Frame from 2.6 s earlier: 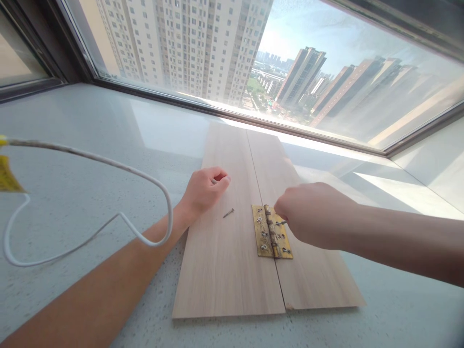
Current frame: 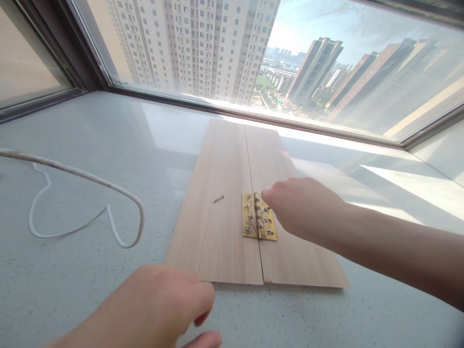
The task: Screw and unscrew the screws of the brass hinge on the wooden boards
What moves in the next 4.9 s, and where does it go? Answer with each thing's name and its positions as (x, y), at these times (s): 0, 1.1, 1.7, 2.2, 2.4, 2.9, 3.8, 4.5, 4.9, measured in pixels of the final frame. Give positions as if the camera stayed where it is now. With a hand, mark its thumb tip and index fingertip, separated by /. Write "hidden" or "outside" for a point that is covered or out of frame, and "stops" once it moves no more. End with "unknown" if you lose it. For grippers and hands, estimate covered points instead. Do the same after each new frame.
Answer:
left hand: (188, 332)/(178, 330) (224, 198)/(220, 196) (222, 197)/(218, 198) stops
right hand: (294, 209)/(284, 217) (285, 206)/(286, 210) (281, 217)/(286, 231) (287, 206)/(282, 210) (286, 205)/(286, 218) (282, 203)/(280, 208) (282, 205)/(284, 212) (285, 211)/(284, 220) (289, 203)/(284, 214)

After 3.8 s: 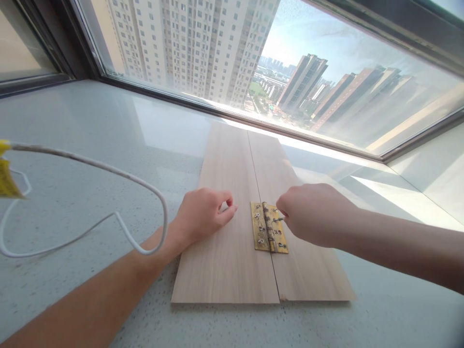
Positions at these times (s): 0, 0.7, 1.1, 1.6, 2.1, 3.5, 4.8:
right hand: (296, 218)/(299, 226) (300, 225)/(299, 234) (305, 216)/(298, 228) (297, 224)/(295, 231) (306, 223)/(299, 230) (299, 219)/(301, 231) (290, 208)/(290, 213)

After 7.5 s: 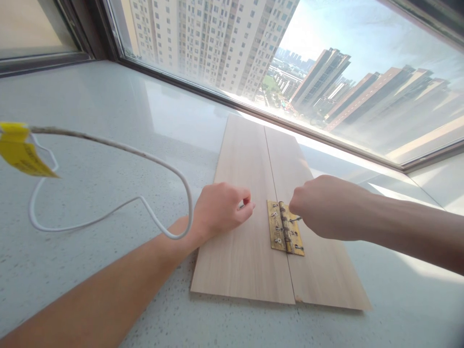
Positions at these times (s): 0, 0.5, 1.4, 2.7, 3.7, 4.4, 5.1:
right hand: (320, 211)/(322, 223) (316, 215)/(318, 220) (320, 219)/(319, 229) (322, 220)/(323, 231) (322, 217)/(327, 231) (317, 220)/(317, 225) (319, 223)/(313, 224)

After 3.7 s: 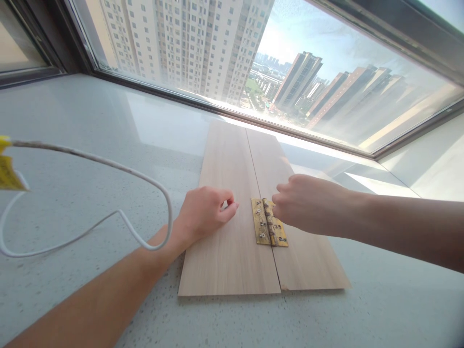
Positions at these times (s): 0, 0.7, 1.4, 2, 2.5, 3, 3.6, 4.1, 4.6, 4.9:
black-handled screwdriver: hidden (279, 213) (281, 212) (283, 211) (280, 212) (278, 213) (278, 212) (286, 211) (297, 209) (307, 200)
left hand: (235, 203)/(227, 208) (235, 202)/(227, 209) (236, 203)/(227, 209) (235, 203)/(227, 209) (235, 202)/(227, 208) (234, 203)/(227, 209) (235, 203)/(227, 209) (235, 202)/(228, 209) (288, 213)/(284, 201) (313, 205)/(313, 192)
right hand: (296, 207)/(302, 220) (292, 211)/(293, 215) (294, 213)/(290, 215) (308, 205)/(311, 217) (292, 218)/(299, 232) (296, 210)/(294, 220) (288, 207)/(292, 209) (248, 191)/(253, 189) (287, 180)/(265, 162) (340, 162)/(294, 146)

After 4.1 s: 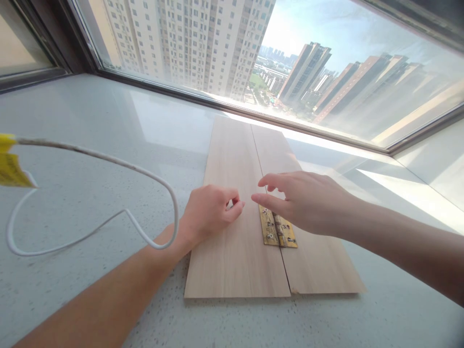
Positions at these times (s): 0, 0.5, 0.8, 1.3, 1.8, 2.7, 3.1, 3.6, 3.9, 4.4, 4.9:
black-handled screwdriver: (296, 211) (310, 210) (320, 199) (328, 194) hidden hidden hidden hidden (336, 199) hidden hidden
left hand: (241, 201)/(234, 209) (299, 213)/(294, 200) (326, 206)/(327, 191) (333, 196)/(337, 207) (341, 186)/(311, 211) (343, 182)/(321, 217) (364, 185)/(333, 207) (352, 180)/(312, 210) (361, 175)/(325, 199) (350, 181)/(329, 213) (357, 182)/(316, 207)
right hand: (255, 191)/(260, 188) (300, 178)/(274, 159) (363, 158)/(306, 141) (366, 180)/(335, 183) (352, 180)/(326, 187) (336, 181)/(318, 188) (334, 181)/(316, 188) stops

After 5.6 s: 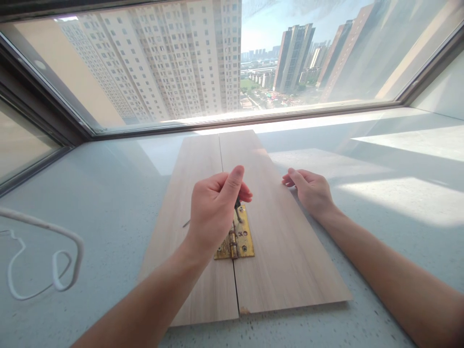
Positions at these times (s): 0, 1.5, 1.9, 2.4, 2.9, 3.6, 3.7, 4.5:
black-handled screwdriver: (238, 204) hidden hidden (234, 203) (231, 205) (227, 207) (228, 204) hidden
left hand: (245, 167)/(248, 198) (234, 187)/(236, 222) (236, 190)/(223, 228) (238, 171)/(234, 203) (245, 187)/(237, 222) (239, 176)/(221, 206) (236, 175)/(225, 206) (243, 193)/(233, 230)

